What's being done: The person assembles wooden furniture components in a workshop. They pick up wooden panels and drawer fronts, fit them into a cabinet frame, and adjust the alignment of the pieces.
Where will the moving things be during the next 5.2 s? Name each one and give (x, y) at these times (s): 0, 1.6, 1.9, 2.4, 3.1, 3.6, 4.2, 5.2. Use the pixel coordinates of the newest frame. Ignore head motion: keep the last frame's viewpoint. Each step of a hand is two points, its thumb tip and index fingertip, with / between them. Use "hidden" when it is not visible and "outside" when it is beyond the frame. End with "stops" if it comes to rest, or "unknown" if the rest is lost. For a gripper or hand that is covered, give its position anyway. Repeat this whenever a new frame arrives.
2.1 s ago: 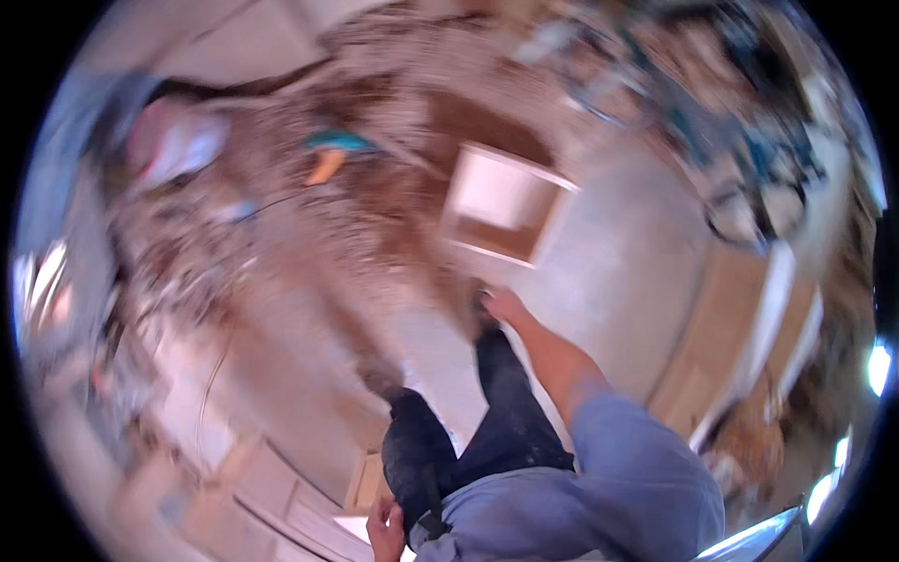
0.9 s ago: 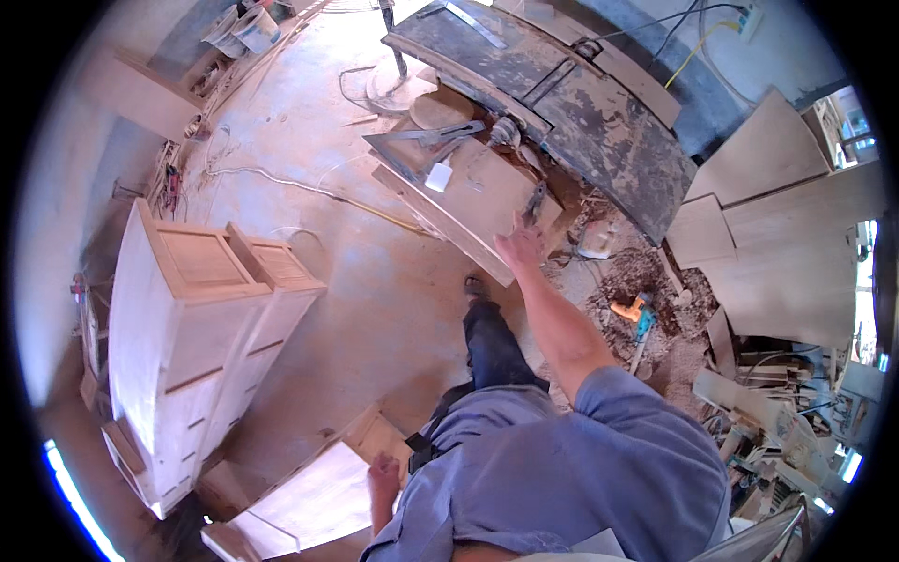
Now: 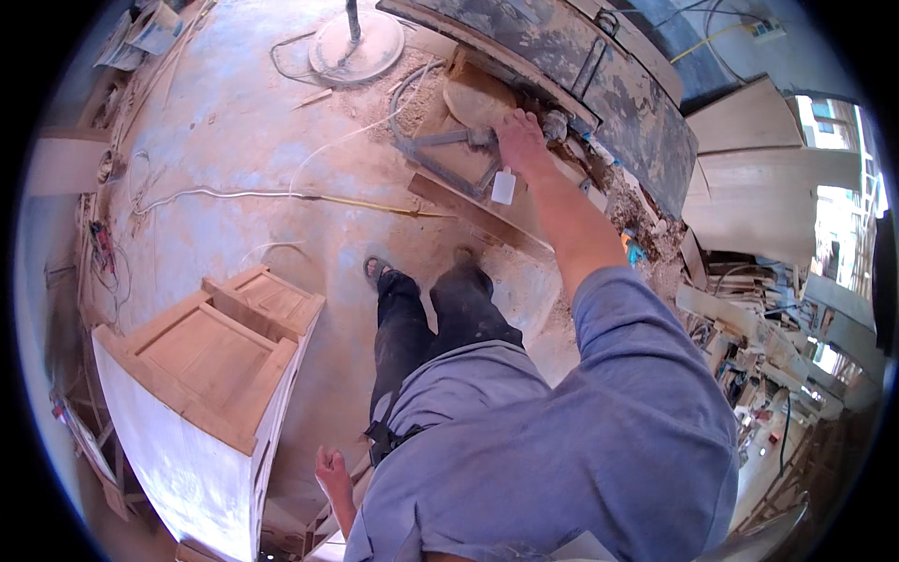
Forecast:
metal try square: outside outside outside outside outside (513, 126) (565, 193) hidden
left hand: (337, 454)/(325, 446) (322, 375)/(314, 365) (325, 381)/(312, 369) (319, 366)/(308, 354) (296, 365)/(287, 354) (308, 383)/(304, 367) (314, 375)/(300, 360) (282, 454)/(252, 458)
right hand: (507, 141)/(498, 125) (486, 79)/(490, 69) (513, 21)/(517, 14) (488, 38)/(499, 27) (480, 47)/(489, 40) (498, 213)/(497, 200) (531, 240)/(532, 232) (430, 210)/(420, 205)

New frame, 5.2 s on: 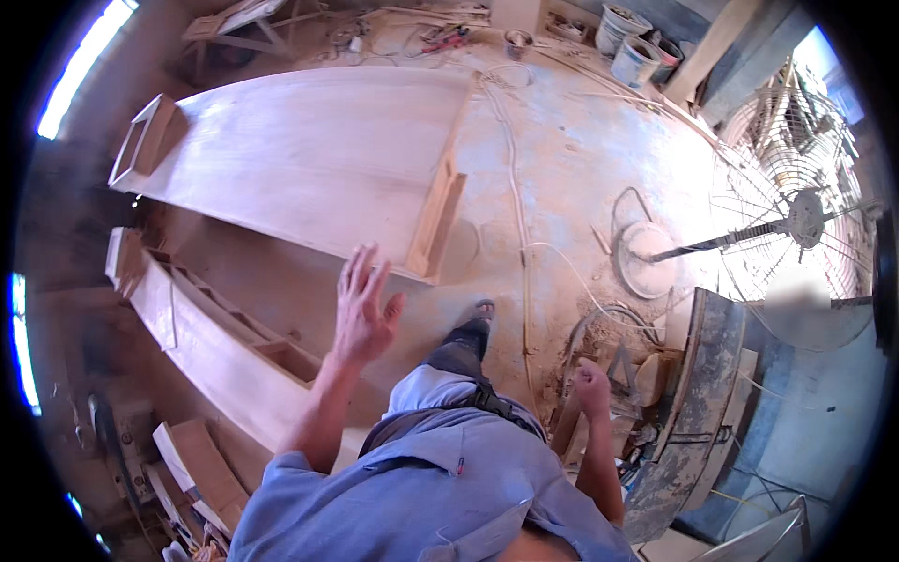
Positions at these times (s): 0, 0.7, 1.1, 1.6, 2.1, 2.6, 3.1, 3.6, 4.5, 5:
left hand: (398, 297)/(386, 265) (432, 214)/(396, 179) (421, 219)/(369, 206) (418, 231)/(376, 265) (429, 222)/(381, 274) (430, 205)/(378, 257) (428, 201)/(421, 225) (416, 136)/(414, 149) (440, 191)/(442, 199) (456, 200)/(473, 227)
right hand: (578, 375)/(578, 366) (603, 322)/(603, 325) (613, 177)/(604, 175) (471, 71)/(464, 74) (420, 82)/(416, 69) (419, 82)/(415, 67) (416, 85)/(409, 72) (417, 86)/(406, 86) (537, 91)/(526, 94) (499, 55)/(495, 59)

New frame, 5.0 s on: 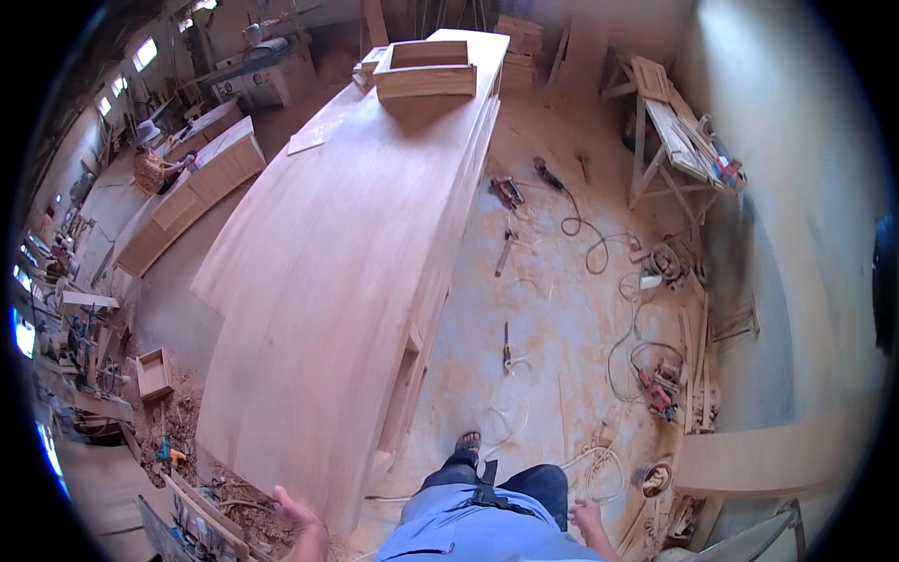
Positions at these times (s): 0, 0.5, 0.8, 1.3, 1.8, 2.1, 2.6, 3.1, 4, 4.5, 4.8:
wooden drawer with carved front: (426, 70) (426, 70) (426, 70) (426, 70) (426, 70) (432, 69) (435, 91) (485, 45) (541, 52) (539, 56) (502, 42)
left hand: (272, 485)/(277, 488) (298, 487)/(281, 501) (357, 386)/(321, 394) (403, 301)/(352, 286) (437, 146)/(404, 151) (401, 86)/(395, 101) (429, 122)/(422, 128) (499, 65)/(489, 69) (517, 35)/(506, 32) (473, 45)/(460, 41) (477, 40)/(465, 37)
right hand: (571, 508)/(572, 501) (593, 434)/(592, 428) (615, 393)/(611, 389) (643, 358)/(638, 356) (645, 293)/(643, 293) (649, 256)/(647, 257) (650, 214)/(646, 214) (566, 68)/(559, 74) (562, 61)/(561, 64) (560, 60)/(561, 63) (527, 46)/(524, 46)

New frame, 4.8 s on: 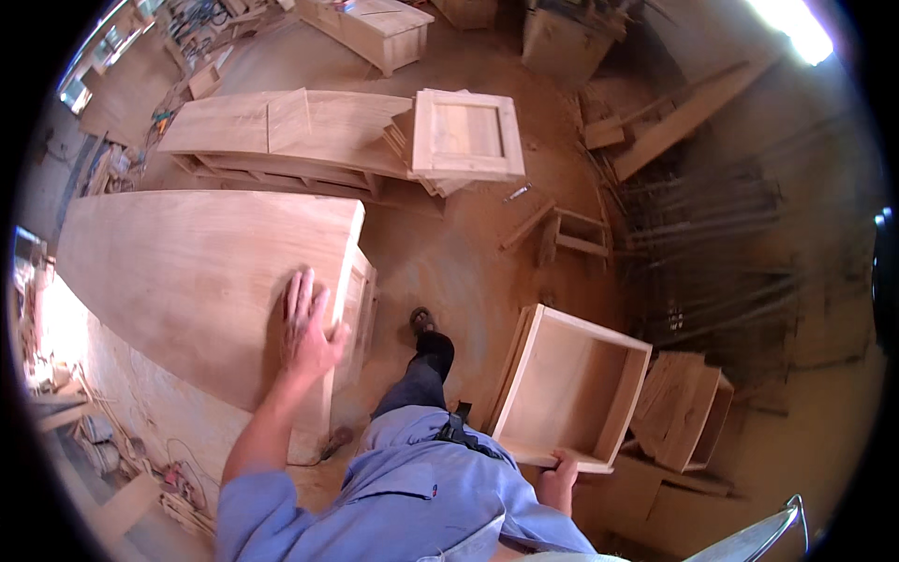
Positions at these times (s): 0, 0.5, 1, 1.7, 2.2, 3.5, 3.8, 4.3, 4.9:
wooden drawer with carved front: (572, 389) (442, 130) (339, 126) (329, 138) stops
wooden panel door with handle slot: (466, 133) (466, 133) (466, 133) (464, 143) (468, 142) (522, 230) (479, 215) (463, 173) (475, 224)
wooden panel door with handle slot: hidden hidden hidden hidden (476, 93) (476, 93) (476, 93) (473, 82) (476, 113)
left hand: (338, 328)/(324, 289) (319, 228)/(290, 211) (289, 230)/(261, 217) (276, 241)/(254, 230) (405, 156)/(412, 165) (467, 211)/(466, 219) (419, 199)/(420, 209) (410, 171)/(391, 182) (403, 176)/(414, 194)
right hand: (548, 456)/(558, 447) (490, 168)/(495, 169) (374, 120)/(382, 125) (415, 156)/(433, 132) (426, 156)/(443, 125) (578, 220)/(570, 228) (537, 204)/(533, 215) (513, 172)/(509, 183) (531, 235)/(526, 246)

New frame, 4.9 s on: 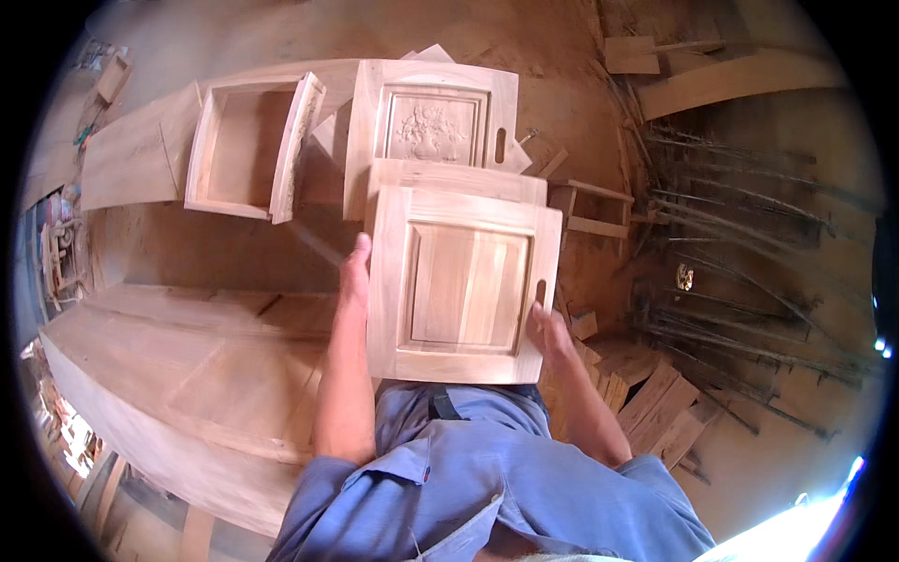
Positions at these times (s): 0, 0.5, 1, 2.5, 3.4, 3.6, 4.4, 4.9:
wooden panel door with handle slot: (464, 287) (462, 353) (443, 329) (431, 328) (485, 321) (469, 320) (364, 541) (307, 539)
wooden panel door with handle slot: (458, 180) (459, 280) (440, 267) (445, 243) (417, 262) (328, 321) outside outside
left hand: (354, 239)/(377, 246) (360, 318)/(371, 317) (367, 254)/(359, 256) (352, 238)/(325, 216) (370, 309)/(374, 295) (359, 386)/(367, 369) outside/(374, 560) outside/(376, 561)
right hand: (536, 301)/(527, 312) (521, 376)/(517, 363) (496, 370)/(492, 340) (485, 364)/(482, 340) (550, 330)/(549, 306) (544, 313)/(524, 280) (330, 519)/(340, 516) (286, 538)/(276, 525)

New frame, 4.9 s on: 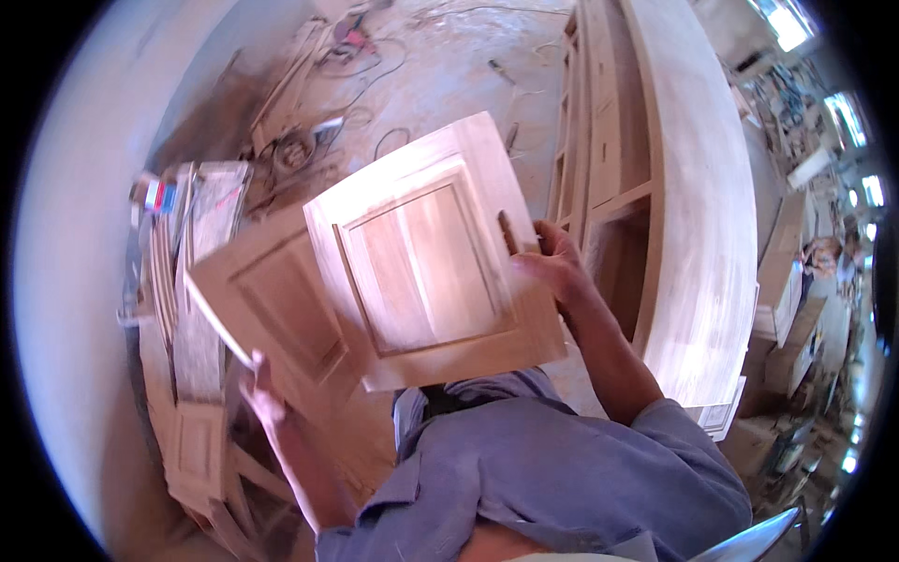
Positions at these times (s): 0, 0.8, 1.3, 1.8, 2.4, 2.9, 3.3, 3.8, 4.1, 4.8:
wooden panel door with handle slot: (428, 264) (632, 51) (678, 72) (645, 22) stops
wooden panel door with handle slot: (274, 309) (333, 158) outside outside outside outside outside outside outside outside
left hand: (258, 351)/(271, 348) (319, 150)/(310, 159) outside outside outside outside outside outside outside outside
right hand: (515, 259)/(513, 233) (675, 86)/(677, 92) (712, 83)/(710, 88) outside outside outside outside (549, 4)/(553, 8) (567, 13)/(570, 16) (572, 0)/(572, 2)

